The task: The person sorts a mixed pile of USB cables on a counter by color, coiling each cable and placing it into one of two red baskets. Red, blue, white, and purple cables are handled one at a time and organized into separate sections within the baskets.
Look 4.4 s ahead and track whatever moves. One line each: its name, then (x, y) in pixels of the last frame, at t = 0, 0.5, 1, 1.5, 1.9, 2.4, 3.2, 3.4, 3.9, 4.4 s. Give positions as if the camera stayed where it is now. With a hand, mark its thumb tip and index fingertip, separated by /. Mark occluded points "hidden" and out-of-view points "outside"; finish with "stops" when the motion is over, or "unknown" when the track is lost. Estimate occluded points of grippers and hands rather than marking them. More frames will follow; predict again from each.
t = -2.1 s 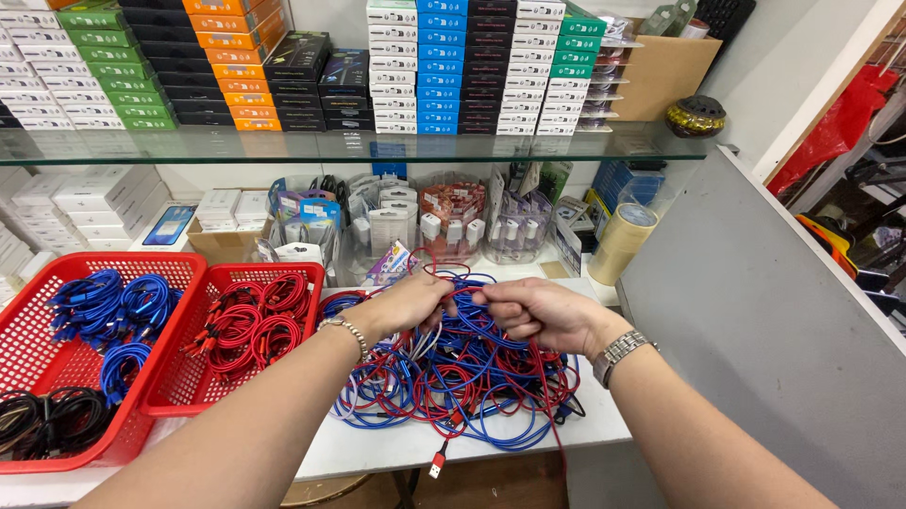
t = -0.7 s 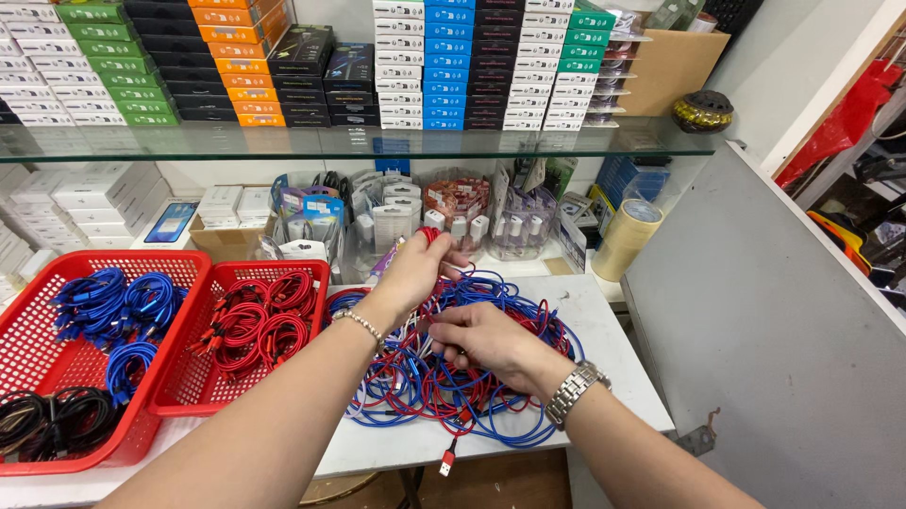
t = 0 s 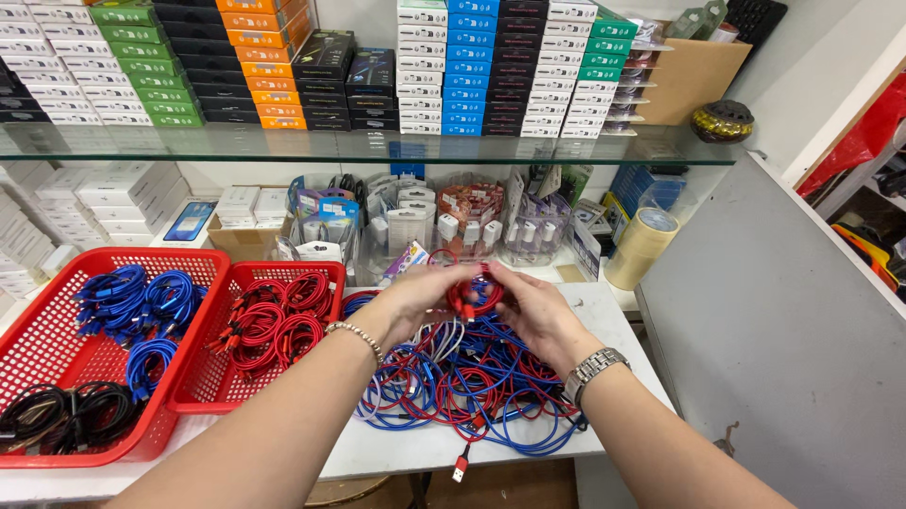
red USB cable: (474, 294) (463, 295) (459, 280) (421, 297) (299, 284) (259, 278) (264, 287) stops
white USB cable: (446, 341) (446, 341) (446, 341) (446, 341) (446, 341) (446, 341) (446, 341) (446, 341) (446, 341) (451, 302)
left hand: (472, 273)/(474, 292) (453, 299)/(445, 298) (463, 291)/(458, 289) (413, 306)/(419, 306) (284, 289)/(267, 282) (242, 296)/(227, 289) (348, 254)/(338, 252) (399, 263)/(394, 260) (447, 339)/(435, 340) (427, 235)/(432, 243)
right hand: (498, 266)/(487, 275) (493, 287)/(499, 278) (479, 288)/(479, 276) (441, 283)/(435, 283) (328, 270)/(329, 268) (277, 268)/(282, 261) (355, 249)/(356, 251) (429, 247)/(429, 249) (464, 325)/(452, 324) (452, 311)/(454, 292)

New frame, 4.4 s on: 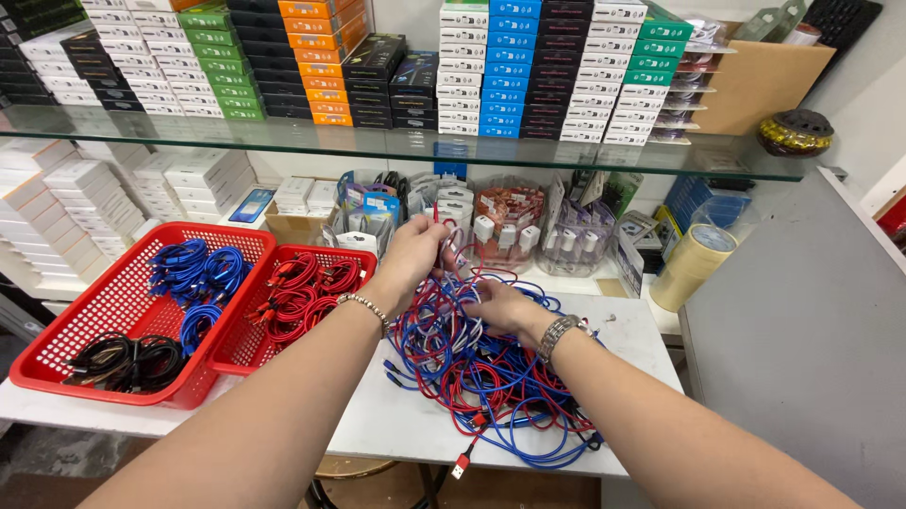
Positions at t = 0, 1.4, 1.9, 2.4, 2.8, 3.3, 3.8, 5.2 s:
blue USB cable: hidden hidden hidden hidden hidden hidden (526, 296) (464, 189)
white USB cable: (464, 300) (521, 321) (549, 258) hidden hidden hidden hidden (495, 322)
light purple USB cable: (432, 322) (432, 322) (525, 260) (570, 288) (512, 303) (517, 380) stops
left hand: (444, 231)/(450, 239) (477, 325)/(473, 325) (506, 322)/(496, 289) (519, 304)/(510, 315) (513, 318)/(511, 326) (529, 297)/(527, 311) (512, 290)/(515, 298) (425, 163)/(440, 175)
right hand: (467, 309)/(472, 291) (559, 386)/(554, 332) (598, 257)/(592, 248) (635, 306)/(616, 305) (528, 306)/(524, 302) (555, 284)/(548, 279) (545, 327)/(550, 302) (530, 243)/(536, 267)

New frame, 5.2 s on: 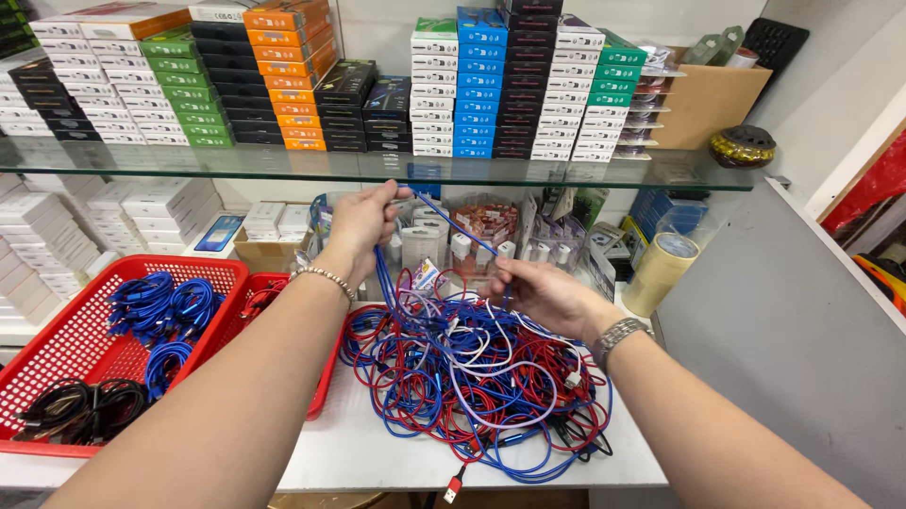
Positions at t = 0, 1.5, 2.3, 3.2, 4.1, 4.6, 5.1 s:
blue USB cable: (432, 209) (407, 236) (420, 243) (453, 253) (516, 255) (526, 277) (522, 261)
left hand: (391, 185)/(406, 196) (358, 192)/(391, 205) (387, 205)/(420, 220) (478, 267)/(477, 275) (493, 235)/(476, 259) (504, 271)/(484, 291) (484, 258)/(489, 288)
right hand: (500, 258)/(507, 281) (563, 368)/(559, 386) (539, 331)/(540, 342) (522, 316)/(505, 319) (560, 284)/(563, 307) (554, 290)/(538, 300) (571, 275)/(564, 286)

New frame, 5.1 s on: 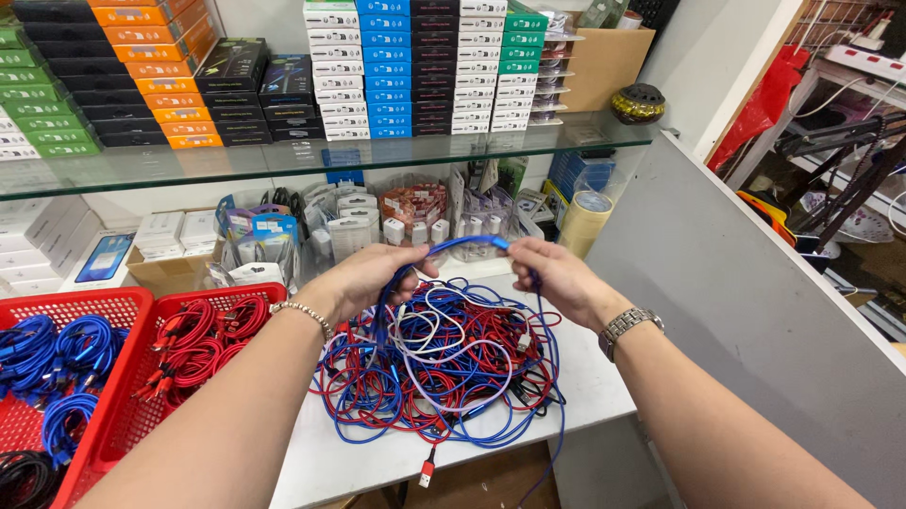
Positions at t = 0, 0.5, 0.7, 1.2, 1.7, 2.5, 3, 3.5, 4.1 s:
blue USB cable: (460, 242) (479, 211) (443, 227) (461, 274) (488, 246) (440, 245) (427, 288) (400, 238) (424, 232)
left hand: (422, 245)/(431, 274) (450, 211)/(459, 236) (441, 157)/(465, 161) (449, 283)/(457, 298) (483, 197)/(502, 208) (438, 204)/(452, 206) (438, 252)/(442, 281) (424, 239)/(424, 252) (407, 184)/(421, 190)
right hand: (509, 249)/(504, 261) (538, 202)/(542, 215) (465, 282)/(442, 289) (505, 267)/(497, 284) (463, 310)/(448, 324) (442, 320)/(424, 336) (489, 265)/(477, 276) (423, 330)/(403, 352) (449, 293)/(434, 304)

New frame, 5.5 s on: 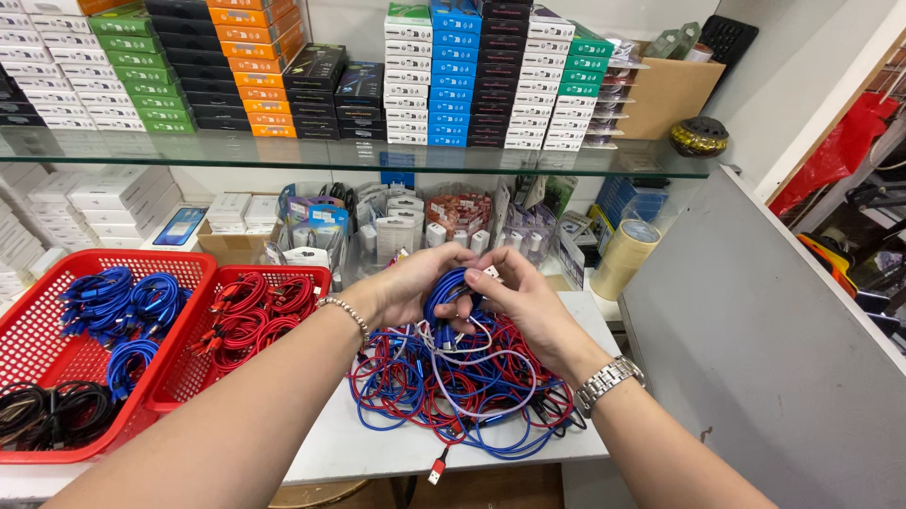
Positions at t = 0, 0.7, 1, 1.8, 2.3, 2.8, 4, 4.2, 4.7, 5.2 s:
blue USB cable: (450, 297) (471, 288) (459, 282) (366, 287) (137, 298) (51, 334) (84, 364) stops
white USB cable: (467, 339) (467, 339) (467, 339) hidden hidden hidden hidden hidden (443, 325) (453, 308)
left hand: (468, 253)/(475, 283) (464, 287)/(448, 279) (454, 292)/(440, 278) (363, 285)/(369, 273) (131, 316)/(113, 305) (32, 349)/(7, 349) (232, 248)/(237, 246) (317, 240)/(322, 238) (424, 269)/(431, 275) (438, 295)/(446, 305)
right hand: (475, 276)/(478, 273) (489, 293)/(496, 279) (466, 280)/(477, 270) (389, 269)/(380, 268) (165, 290)/(167, 276) (83, 326)/(94, 312) (242, 255)/(248, 249) (330, 253)/(334, 249) (453, 357)/(463, 351) (463, 309)/(467, 292)

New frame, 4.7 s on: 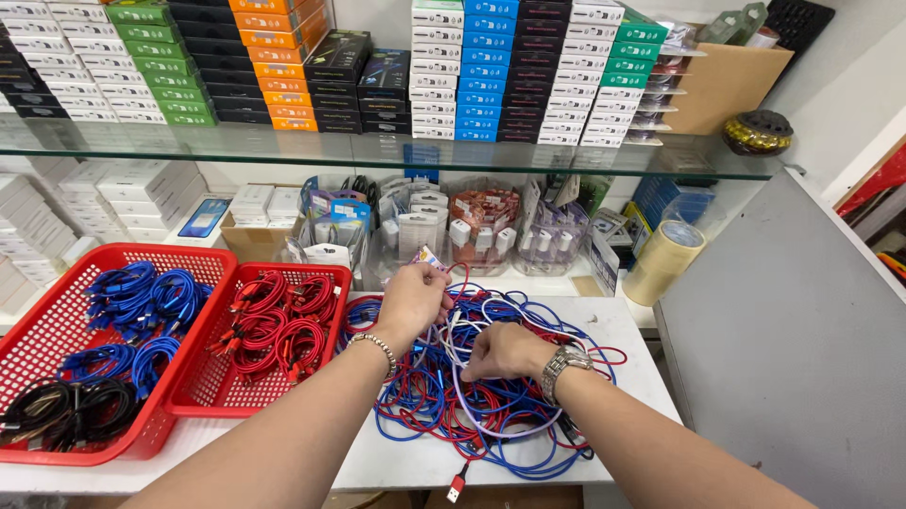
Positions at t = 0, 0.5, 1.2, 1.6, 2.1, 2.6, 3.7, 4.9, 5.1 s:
white USB cable: (460, 336) (471, 319) (537, 209) (648, 150) (513, 285) (567, 279) (522, 273) (491, 300) (525, 241)
left hand: (442, 277)/(450, 283) (456, 305)/(464, 315) (479, 286)/(461, 269) (455, 328)/(446, 321) (509, 252)/(516, 261) (560, 247)/(556, 236) (514, 229)/(514, 261) (477, 213)/(480, 224) (496, 259)/(503, 287)
right hand: (470, 371)/(481, 364) (482, 321)/(487, 301) (557, 185)/(552, 194) (688, 127)/(668, 132) (530, 282)/(518, 280) (586, 237)/(564, 226) (531, 249)/(521, 257) (479, 296)/(463, 323) (570, 215)/(555, 228)

